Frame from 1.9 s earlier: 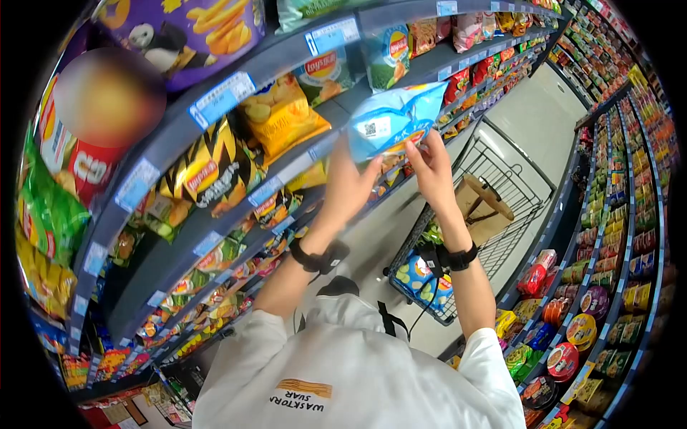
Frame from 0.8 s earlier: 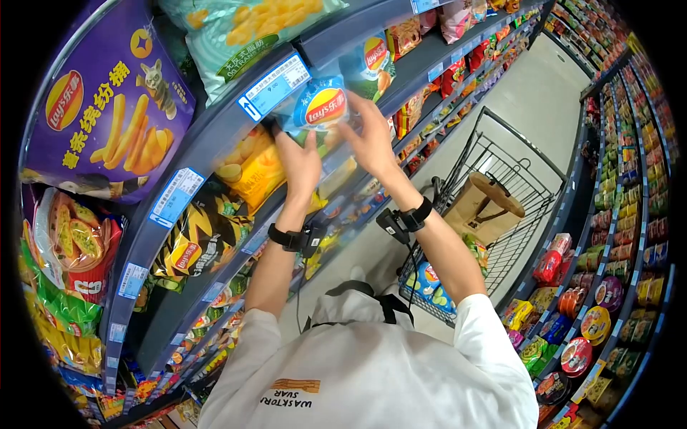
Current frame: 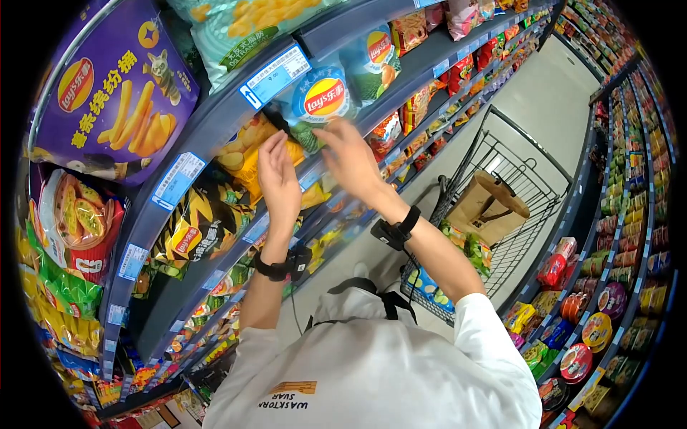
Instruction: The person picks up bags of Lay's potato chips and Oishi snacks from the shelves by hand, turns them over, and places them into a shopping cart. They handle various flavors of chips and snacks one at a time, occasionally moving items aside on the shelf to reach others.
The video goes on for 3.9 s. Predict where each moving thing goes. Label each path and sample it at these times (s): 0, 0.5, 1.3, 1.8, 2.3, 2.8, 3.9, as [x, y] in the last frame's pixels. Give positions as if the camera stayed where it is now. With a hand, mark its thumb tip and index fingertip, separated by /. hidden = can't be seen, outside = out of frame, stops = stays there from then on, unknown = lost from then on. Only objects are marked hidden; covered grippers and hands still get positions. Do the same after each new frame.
green Lay's cucumber chip bag: hidden [451, 240] [451, 240] [452, 239] [454, 241] [463, 274] [260, 414]
left hand: [287, 153]/[282, 135] [317, 158]/[320, 150] [434, 287]/[434, 283] [448, 246]/[442, 235] [449, 249]/[444, 239] [445, 288]/[445, 297] outside/[239, 423]
right hand: [329, 151]/[319, 132] [343, 166]/[339, 144] [457, 302]/[454, 299] [460, 262]/[464, 259] [464, 253]/[468, 251] [482, 279]/[482, 276] outside/[261, 418]

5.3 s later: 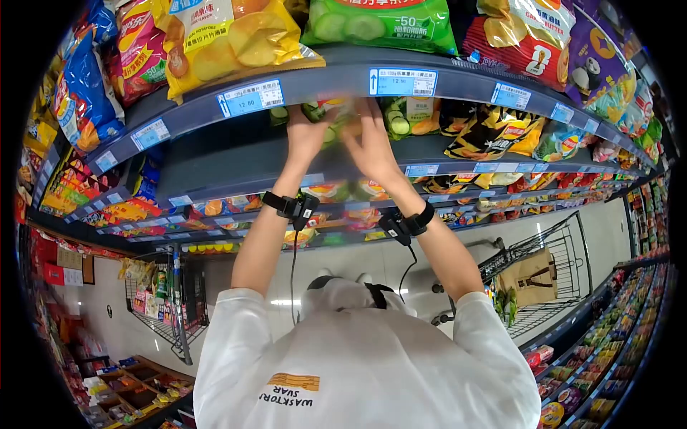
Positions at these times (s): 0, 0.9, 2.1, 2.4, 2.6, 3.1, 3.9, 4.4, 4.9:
green Lay's cucumber chip bag: [331, 118] [356, 116] [355, 106] stops
left hand: [334, 108]/[309, 92] [354, 101]/[345, 91] [331, 146]/[330, 141] [338, 199]/[340, 202] [384, 253]/[383, 253] [483, 359]/[481, 355] [515, 326]/[513, 325] [512, 319]/[505, 319] [492, 320]/[486, 317]
right hand: [347, 132]/[362, 96] [364, 141]/[371, 114] [373, 161]/[367, 148] [376, 221]/[370, 208] [398, 278]/[392, 261] [482, 373]/[489, 363] [518, 345]/[520, 339] [500, 323]/[499, 328] [488, 322]/[486, 324]

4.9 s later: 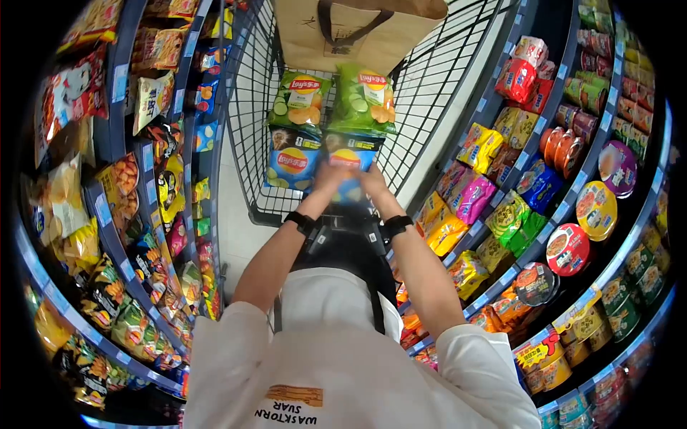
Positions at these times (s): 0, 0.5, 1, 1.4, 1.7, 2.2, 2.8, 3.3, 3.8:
blue and black Lay's lime chip bag: [350, 163] [356, 222] [292, 339] [256, 376] [248, 375] [212, 377] [162, 393] [137, 373] hidden
left hand: [350, 166]/[342, 161] [340, 264]/[332, 236] [297, 384]/[286, 363] [255, 404]/[251, 390] [256, 404]/[246, 390] [224, 404]/[216, 393] [181, 416]/[174, 410] [143, 389]/[139, 387] [138, 380]/[135, 378]
right hand: [351, 166]/[357, 161] [367, 264]/[361, 240] [310, 382]/[297, 361] [269, 409]/[262, 399] [258, 401]/[252, 391] [225, 405]/[211, 393] [170, 409]/[161, 405] [138, 391]/[134, 389] [130, 377]/[126, 374]

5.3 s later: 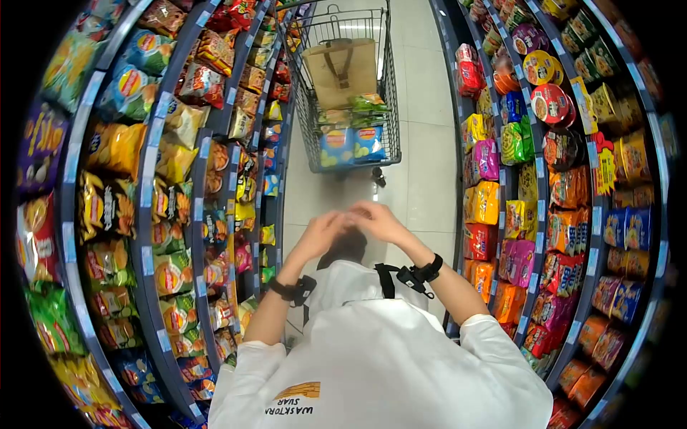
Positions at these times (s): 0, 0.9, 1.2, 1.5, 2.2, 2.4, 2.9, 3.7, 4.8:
blue and black Lay's lime chip bag: [336, 145] [336, 138] [337, 138] [345, 122] [350, 155] [302, 235] [268, 419] [169, 418] [163, 397]
left hand: [342, 217]/[349, 220] [331, 151]/[319, 150] [338, 152]/[327, 151] [345, 133]/[327, 131] [352, 173]/[341, 165] [306, 252]/[295, 242] [276, 421]/[270, 415] [186, 425]/[180, 425] [163, 404]/[160, 403]
right hand: [353, 217]/[350, 211] [348, 144]/[354, 144] [340, 141]/[345, 143] [351, 125]/[357, 125] [373, 160]/[360, 138] [326, 237]/[306, 213] [274, 418]/[260, 408] [170, 416]/[164, 407] [158, 396]/[153, 390]

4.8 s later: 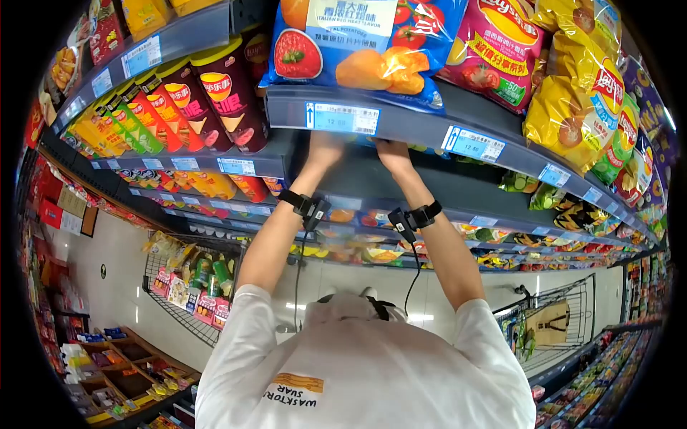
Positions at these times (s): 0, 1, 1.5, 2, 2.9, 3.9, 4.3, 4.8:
blue and black Lay's lime chip bag: [363, 140] [382, 133] stops
green Lay's cucumber chip bag: [525, 343] [525, 343] [525, 343] [525, 343] [528, 343] [566, 336] [536, 345] [518, 343]
left hand: [344, 129]/[342, 119] [518, 334]/[520, 331] [514, 378]/[513, 377] [536, 365]/[534, 364] [529, 342]/[521, 337] [565, 347]/[566, 340] [529, 371]/[526, 351] [511, 368]/[506, 354]
right hand: [370, 133]/[374, 124] [509, 335]/[514, 326] [509, 378]/[508, 373] [529, 367]/[527, 365] [536, 351]/[535, 351] [570, 347]/[567, 338] [538, 365]/[537, 350] [531, 358]/[528, 340]

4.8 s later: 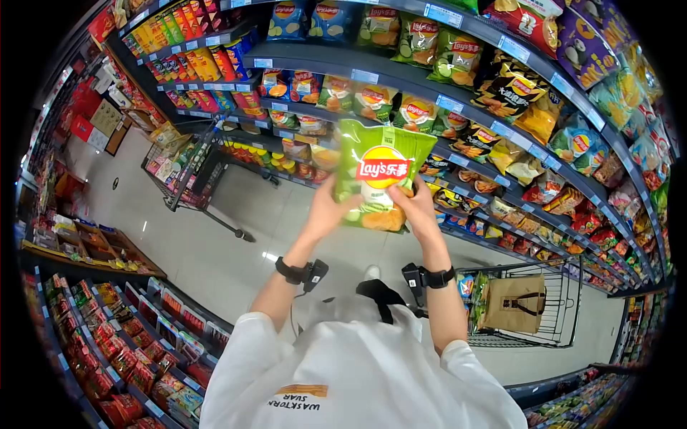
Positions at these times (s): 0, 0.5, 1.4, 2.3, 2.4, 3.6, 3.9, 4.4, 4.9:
green Lay's cucumber chip bag: [380, 176] [361, 131] [398, 44] [365, 38] [365, 40] [375, 33] stops
left hand: [359, 197]/[352, 174] [349, 147]/[340, 134] [387, 51]/[382, 41] [359, 32]/[355, 26] [361, 32]/[359, 28] [382, 48]/[372, 31] [397, 73]/[395, 60] [411, 98]/[414, 93] [449, 228]/[450, 230]
right hand: [388, 188]/[393, 172] [374, 136]/[374, 128] [411, 58]/[416, 54] [373, 41]/[384, 31] [369, 44]/[379, 32] [409, 65]/[421, 53] [423, 75]/[432, 65] [432, 124]/[441, 115] [453, 230]/[459, 226]

